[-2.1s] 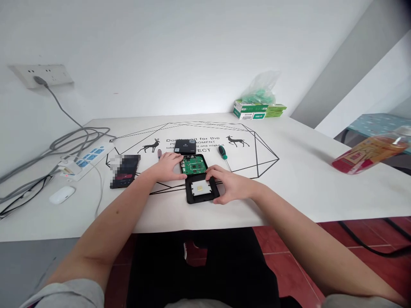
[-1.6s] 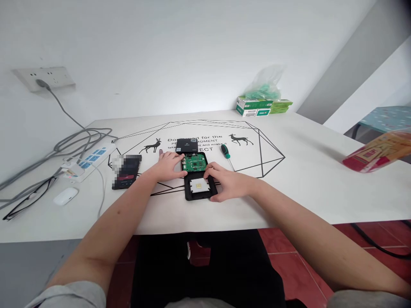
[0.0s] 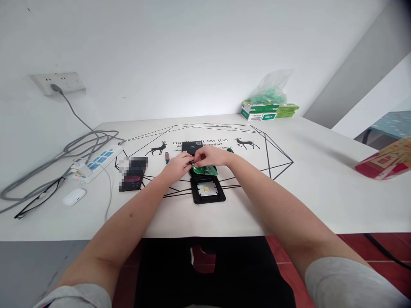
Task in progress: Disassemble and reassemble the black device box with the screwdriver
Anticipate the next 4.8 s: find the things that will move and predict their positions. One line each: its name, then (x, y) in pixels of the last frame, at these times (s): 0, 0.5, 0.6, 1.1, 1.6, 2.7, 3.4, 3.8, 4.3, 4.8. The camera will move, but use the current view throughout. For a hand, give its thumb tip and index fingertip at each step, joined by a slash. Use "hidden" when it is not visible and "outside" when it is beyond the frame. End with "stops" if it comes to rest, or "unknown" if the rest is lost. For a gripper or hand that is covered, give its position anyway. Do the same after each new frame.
green circuit board: (205, 169) (214, 158) (224, 156) (227, 161) (234, 165) stops
green and black screwdriver: (231, 151) hidden hidden hidden hidden (196, 159) (198, 157) (198, 159) (201, 160) (202, 159)
left hand: (190, 163)/(197, 160) (194, 165)/(194, 155) (194, 172)/(192, 163) (189, 174)/(186, 166) (195, 173)/(192, 159) (200, 201)/(197, 186) (202, 198)/(202, 180) (202, 198)/(204, 168) (201, 199)/(201, 171) (200, 198)/(200, 171)
right hand: (196, 164)/(198, 163) (211, 153)/(213, 147) (218, 152)/(221, 146) (221, 159)/(224, 153) (233, 156)/(240, 148) (195, 163)/(183, 147) (196, 162)/(186, 146) (192, 164)/(188, 151) (196, 152)/(188, 147) (202, 145)/(192, 149)

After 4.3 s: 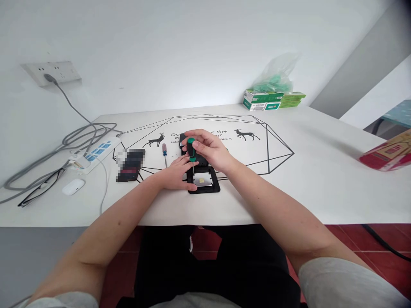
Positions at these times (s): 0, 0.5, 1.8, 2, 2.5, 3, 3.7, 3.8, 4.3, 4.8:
left hand: (197, 190)/(199, 163) (196, 189)/(197, 163) (193, 184)/(197, 163) stops
right hand: (191, 143)/(183, 138) (197, 136)/(188, 140) (191, 145)/(185, 144) (186, 149)/(191, 143) (196, 146)/(180, 140) (188, 147)/(190, 140) (200, 140)/(187, 139) (199, 141)/(188, 139) (190, 145)/(194, 137) (197, 140)/(187, 138)

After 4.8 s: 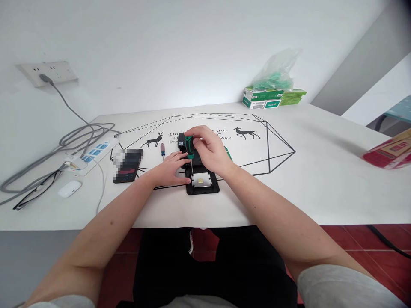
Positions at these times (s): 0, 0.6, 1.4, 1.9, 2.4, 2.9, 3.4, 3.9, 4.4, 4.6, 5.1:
green and black screwdriver: (189, 147) (194, 140) (193, 143) (188, 151) (186, 154) (189, 153) (189, 153) (190, 157) (187, 162) (186, 159) (190, 156)
left hand: (190, 182)/(193, 163) (190, 172)/(188, 171) (171, 154)/(175, 151) (191, 189)/(194, 173) stops
right hand: (194, 140)/(184, 137) (192, 138)/(193, 128) (189, 141)/(190, 131) (183, 153)/(181, 145) (180, 158)/(181, 150) (183, 155)/(183, 147) (183, 155)/(183, 146) (179, 160)/(187, 149) (185, 158)/(179, 153) (187, 151)/(178, 149) (188, 149)/(193, 146)

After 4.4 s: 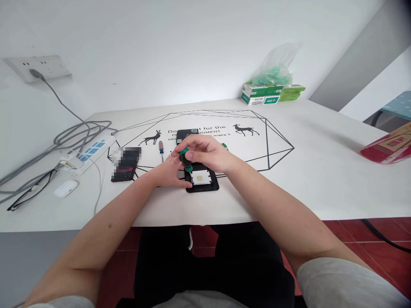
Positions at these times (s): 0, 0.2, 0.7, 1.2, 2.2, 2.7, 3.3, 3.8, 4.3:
green and black screwdriver: (186, 159) (185, 156) (189, 153) stops
right hand: (184, 155)/(177, 151) (186, 148)/(177, 147) (187, 146)/(192, 143) (190, 147)/(184, 143) (184, 147)/(186, 142) (193, 143)/(187, 145) (187, 151)/(187, 143) (185, 144)/(187, 142) (187, 148)/(184, 139)

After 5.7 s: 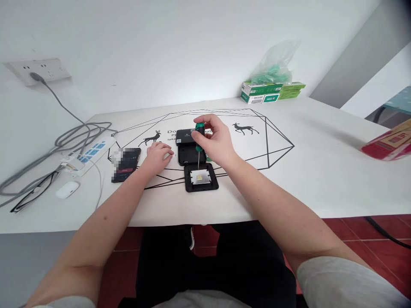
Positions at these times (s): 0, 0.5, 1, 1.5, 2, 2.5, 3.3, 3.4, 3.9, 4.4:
green and black screwdriver: (200, 137) (201, 137) (198, 141) (195, 144) (203, 151) (199, 149) stops
left hand: (171, 156)/(174, 157) (194, 183)/(191, 173) (192, 188)/(185, 179) stops
right hand: (193, 134)/(193, 123) (195, 137)/(193, 128) (192, 142)/(190, 135) (186, 147)/(188, 140) (200, 144)/(199, 141) (198, 133)/(193, 139) (198, 136)/(191, 140) (200, 137)/(194, 141) (198, 146)/(201, 135) (204, 141)/(196, 139)

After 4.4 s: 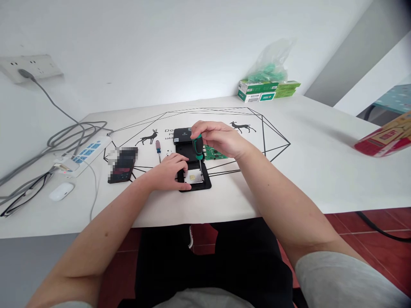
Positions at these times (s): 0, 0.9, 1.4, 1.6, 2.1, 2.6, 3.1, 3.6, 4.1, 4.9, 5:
green and black screwdriver: (198, 146) (199, 146) (198, 145) (200, 144) (197, 146) (199, 132) (208, 123) (238, 145) (238, 144) stops
silver metal plate with yellow pad: (194, 176) (194, 176) (194, 176) (194, 176) (194, 176) (194, 176) (194, 176) (194, 176) (194, 176) (211, 167) (211, 169)
left hand: (191, 188)/(184, 177) (191, 185)/(189, 160) (191, 185)/(189, 159) (191, 185)/(189, 160) (191, 185)/(188, 159) (189, 175)/(189, 161) (170, 153)/(172, 156) (165, 150)/(170, 147) (180, 164)/(179, 152) (181, 169)/(181, 157) (181, 169)/(181, 157)
right hand: (202, 140)/(194, 138) (199, 142)/(194, 135) (195, 143)/(203, 132) (195, 139)/(197, 131) (199, 137)/(195, 135) (196, 125)/(201, 115) (206, 112)/(210, 109) (227, 137)/(227, 134) (203, 158)/(204, 156) (219, 173)/(216, 170) (223, 174)/(218, 172)

